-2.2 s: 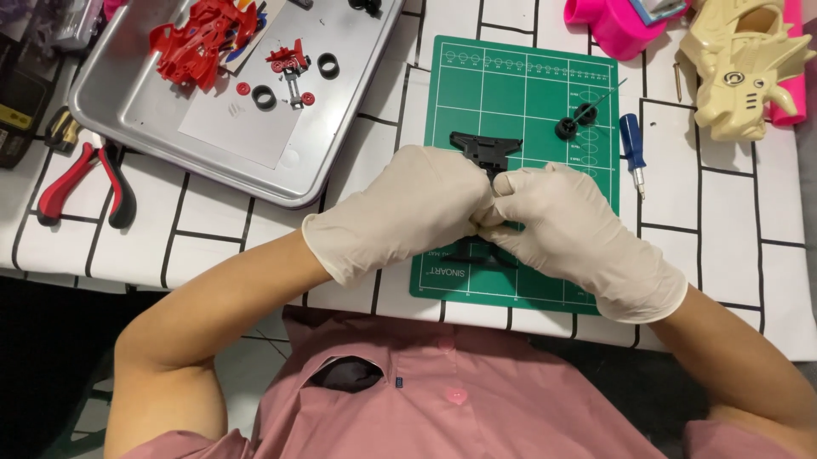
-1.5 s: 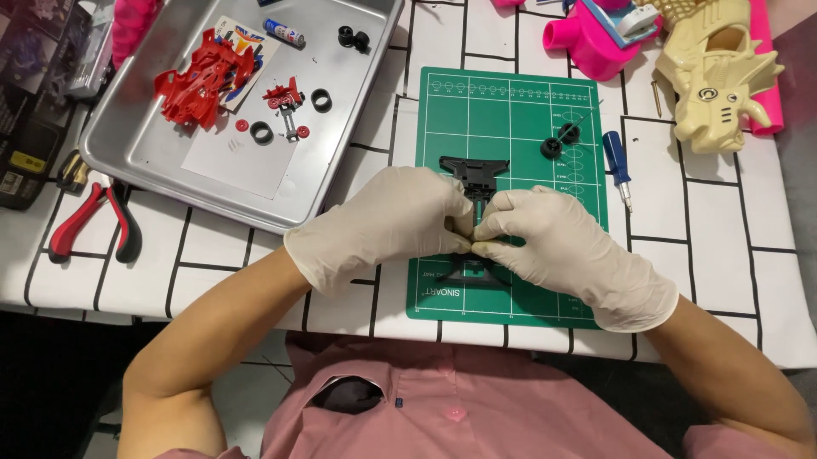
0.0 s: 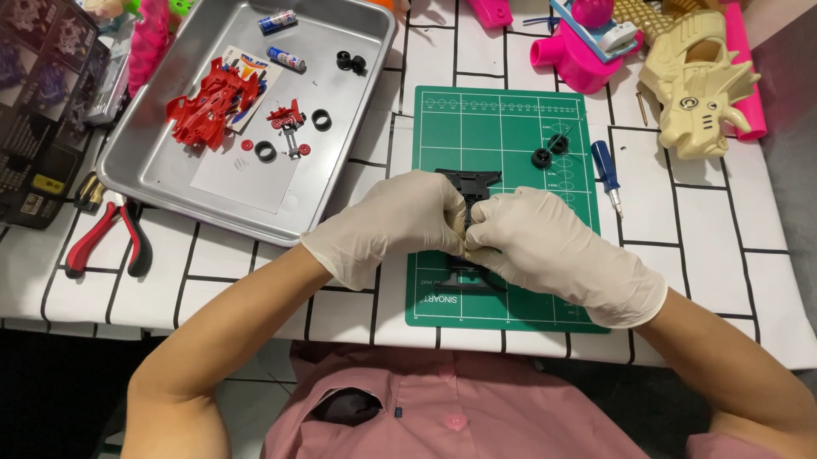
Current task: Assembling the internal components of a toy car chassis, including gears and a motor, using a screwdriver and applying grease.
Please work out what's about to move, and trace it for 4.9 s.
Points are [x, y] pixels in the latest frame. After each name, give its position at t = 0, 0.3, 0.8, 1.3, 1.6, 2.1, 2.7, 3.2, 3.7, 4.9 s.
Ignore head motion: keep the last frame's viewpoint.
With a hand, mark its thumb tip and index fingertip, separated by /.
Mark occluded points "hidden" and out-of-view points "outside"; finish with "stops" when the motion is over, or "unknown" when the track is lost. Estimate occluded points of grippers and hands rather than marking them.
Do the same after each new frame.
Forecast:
black toy car chassis: [468, 223] [467, 224] [468, 223] [470, 225] [470, 226] [472, 230] [469, 230] [466, 233] [471, 233] [473, 239]
black wheel on metal axle: [541, 158] [541, 158] [541, 158] [541, 158] [541, 158] [541, 158] [541, 158] [541, 158] [541, 158] [546, 179]
left hand: [460, 249]/[459, 242] [460, 257]/[461, 245] [455, 258]/[461, 246] [466, 257]/[466, 254] [467, 257]/[471, 251] [461, 258]/[468, 245] [455, 244]/[457, 234] [416, 212]/[421, 203] [411, 210]/[410, 222] [454, 229]/[476, 228]
right hand: [474, 253]/[479, 254] [476, 256]/[481, 254] [477, 254]/[480, 250] [483, 254]/[475, 252] [482, 254]/[471, 251] [486, 258]/[476, 249] [483, 259]/[481, 257] [478, 259]/[482, 257] [570, 168]/[570, 156] [544, 159]/[544, 149]

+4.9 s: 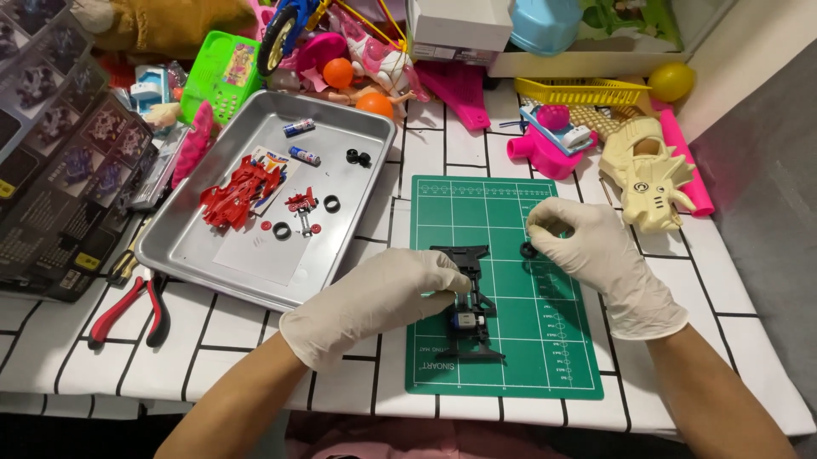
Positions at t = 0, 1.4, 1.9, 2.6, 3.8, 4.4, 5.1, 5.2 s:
black toy car chassis: [467, 303] [465, 295] [465, 291] [464, 293] [455, 293] [457, 292] [454, 289] [453, 282]
left hand: [449, 294]/[469, 292] [464, 314]/[484, 322] [468, 318]/[482, 321] [473, 335]/[491, 326] [459, 333]/[465, 326] [459, 332]/[475, 322] [458, 328]/[475, 316] [459, 326]/[475, 314]
right hand: [525, 233]/[524, 225] [528, 321]/[518, 320] [522, 330]/[512, 329] [516, 327]/[506, 328] [505, 323]/[492, 318] [491, 321]/[482, 320] [483, 315]/[476, 315] [486, 313]/[476, 312]

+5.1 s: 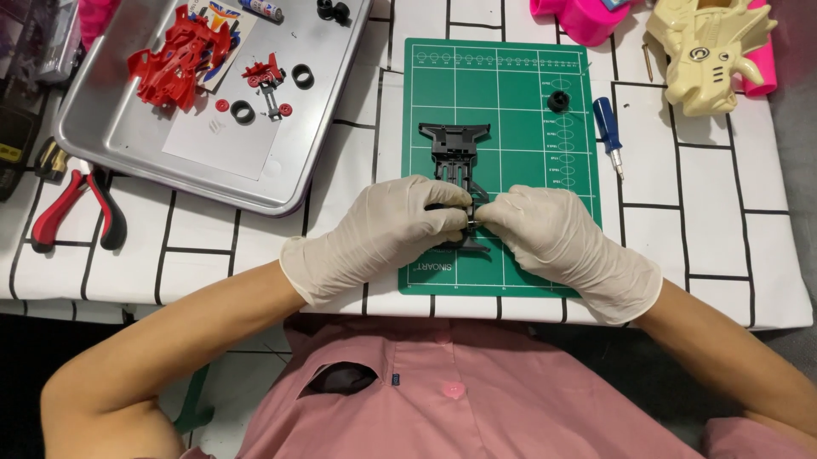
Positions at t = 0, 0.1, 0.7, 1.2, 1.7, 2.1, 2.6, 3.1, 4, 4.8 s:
black toy car chassis: [456, 186] [454, 179] [453, 177] [452, 179] [453, 173] [459, 162] [468, 82] [459, 110] [447, 113] [447, 110]
left hand: [459, 231]/[479, 218] [460, 229]/[479, 216] [455, 224]/[467, 193] [454, 227]/[464, 193] [462, 225]/[445, 159] [451, 193]/[436, 144] [479, 137]/[473, 104] [480, 144]/[460, 120] [478, 149]/[456, 118] [470, 143]/[458, 111]
right hand: [488, 216]/[479, 216] [491, 214]/[480, 212] [490, 210]/[480, 209] [483, 210]/[478, 212] [488, 201]/[484, 207] [485, 193]/[478, 197] [480, 141]/[479, 141] [486, 151]/[480, 150] [494, 163]/[501, 125] [504, 166]/[505, 144]

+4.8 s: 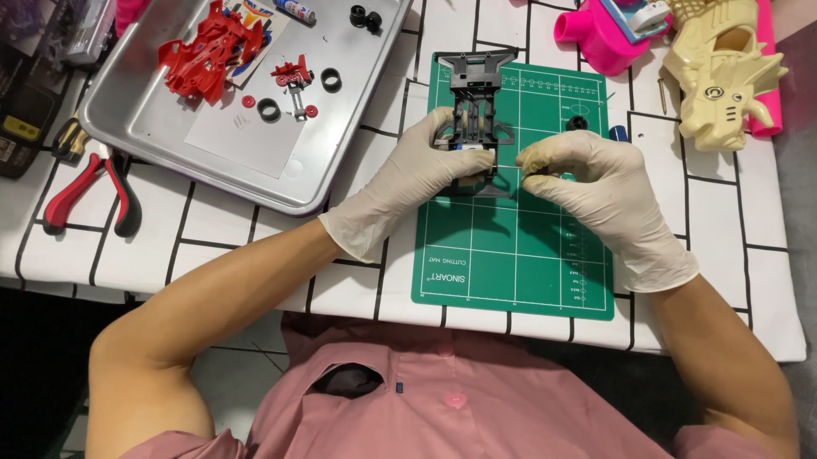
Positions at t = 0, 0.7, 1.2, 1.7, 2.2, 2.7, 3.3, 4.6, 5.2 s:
black wheel on metal axle: [541, 171] [539, 173] [528, 178] [527, 180] stops
left hand: [496, 159]/[484, 127] [501, 172]/[484, 132] [501, 174]/[484, 137] [500, 173]/[483, 138] [501, 177]/[483, 139] [502, 175]/[483, 138] [504, 177]/[487, 140] [499, 162]/[484, 135] [501, 169]/[485, 139]
right hand: [524, 184]/[527, 163] [521, 188]/[526, 159] [513, 191]/[517, 163] [510, 195]/[512, 166] [505, 196]/[509, 161] [508, 190]/[516, 158] [506, 197]/[513, 167] [509, 188]/[518, 161] [509, 191]/[519, 163]

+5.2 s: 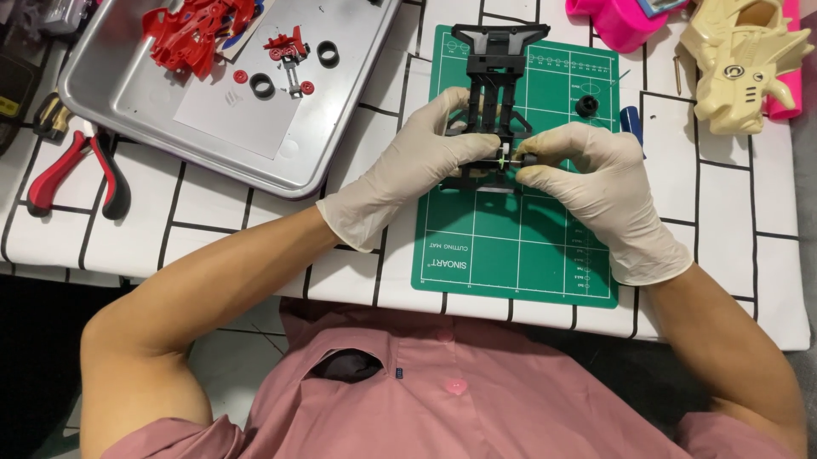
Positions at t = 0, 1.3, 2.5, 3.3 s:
black toy car chassis: [492, 108] [489, 108] [489, 107] [506, 116]
left hand: [507, 150]/[491, 117] [503, 166]/[491, 112] [499, 163]/[487, 120] [506, 171]/[488, 113]
right hand: [514, 173]/[526, 144] [508, 176]/[520, 146] [512, 169]/[513, 129] [510, 164]/[505, 97]

